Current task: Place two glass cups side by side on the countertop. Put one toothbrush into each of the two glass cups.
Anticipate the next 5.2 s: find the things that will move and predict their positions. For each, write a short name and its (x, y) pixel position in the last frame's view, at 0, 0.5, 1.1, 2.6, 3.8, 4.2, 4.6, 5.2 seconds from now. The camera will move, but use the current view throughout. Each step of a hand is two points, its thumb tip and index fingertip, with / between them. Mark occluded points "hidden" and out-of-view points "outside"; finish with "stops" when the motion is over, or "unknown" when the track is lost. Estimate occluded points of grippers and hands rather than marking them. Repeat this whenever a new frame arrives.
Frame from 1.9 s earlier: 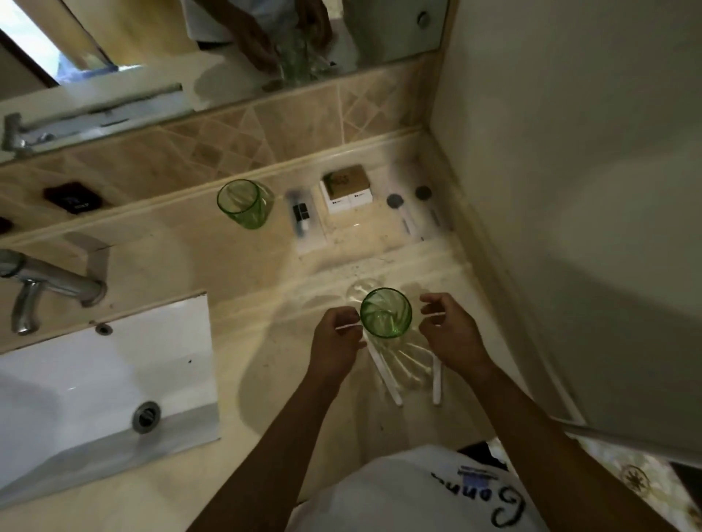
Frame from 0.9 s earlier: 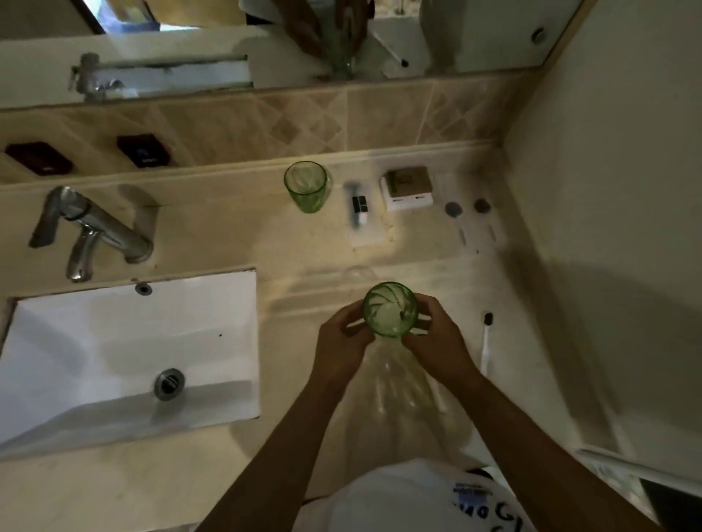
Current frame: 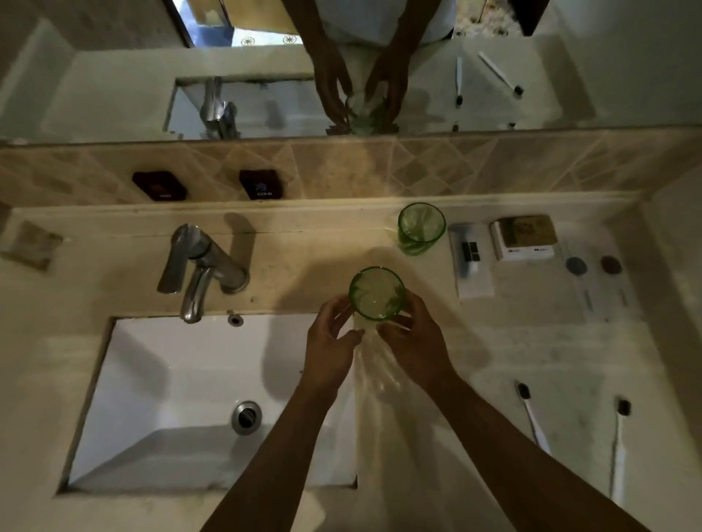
green glass cup: (377, 295) (360, 250) (358, 241) (354, 229) stops
white toothbrush with black bristles: (620, 455) (620, 455) (620, 455) (620, 455) (610, 441) (548, 365) (503, 220) (453, 207)
left hand: (359, 335)/(352, 295) (344, 286)/(338, 251) (343, 282)/(338, 249) (336, 284)/(332, 257) (430, 424)/(422, 375) (427, 414)/(421, 372) (400, 336)/(384, 299) (401, 303)/(375, 271)
right hand: (381, 325)/(393, 288) (371, 282)/(380, 249) (370, 280)/(378, 244) (374, 279)/(387, 252) (596, 451)/(610, 447) (546, 348)/(542, 359) (509, 213)/(506, 225) (454, 200)/(451, 214)

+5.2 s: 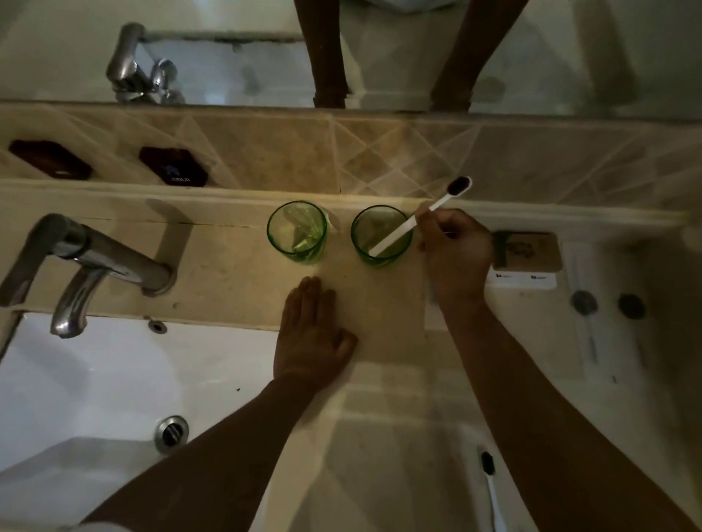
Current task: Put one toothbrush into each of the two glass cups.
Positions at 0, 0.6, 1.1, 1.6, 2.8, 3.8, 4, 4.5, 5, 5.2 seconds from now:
white toothbrush with black bristles: (495, 499) (495, 499) (495, 499) (495, 499) (370, 252) (330, 219) (334, 219) (335, 216) (327, 210) (323, 209)
left hand: (350, 329)/(326, 285) (350, 330)/(326, 286) (350, 329)/(326, 288) (348, 328)/(328, 288) (263, 305)/(254, 278) (259, 274)/(245, 252) stops
right hand: (422, 208)/(418, 226) (408, 214)/(409, 223) (404, 228)/(412, 227) (501, 426)/(513, 431) (354, 256)/(359, 263) (312, 209)/(313, 229) (316, 212)/(315, 230) (324, 216)/(320, 228) (322, 207)/(315, 229) (322, 207)/(313, 233)

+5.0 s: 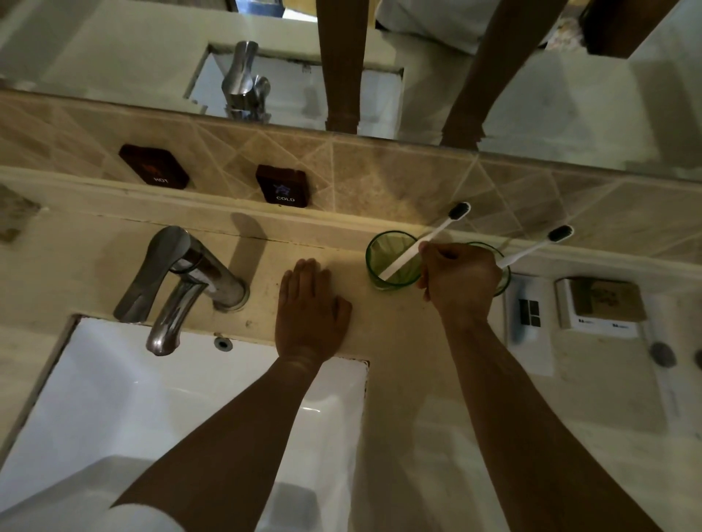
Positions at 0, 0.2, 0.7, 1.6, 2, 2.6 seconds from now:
white toothbrush with black bristles: (520, 255) (520, 255) (520, 255) (512, 256) (508, 252) (502, 251)
right hand: (426, 239)/(417, 261) (426, 239)/(416, 265) (431, 249)/(416, 267) (510, 262)/(513, 264) (509, 260)/(512, 263) (523, 373)/(540, 360)

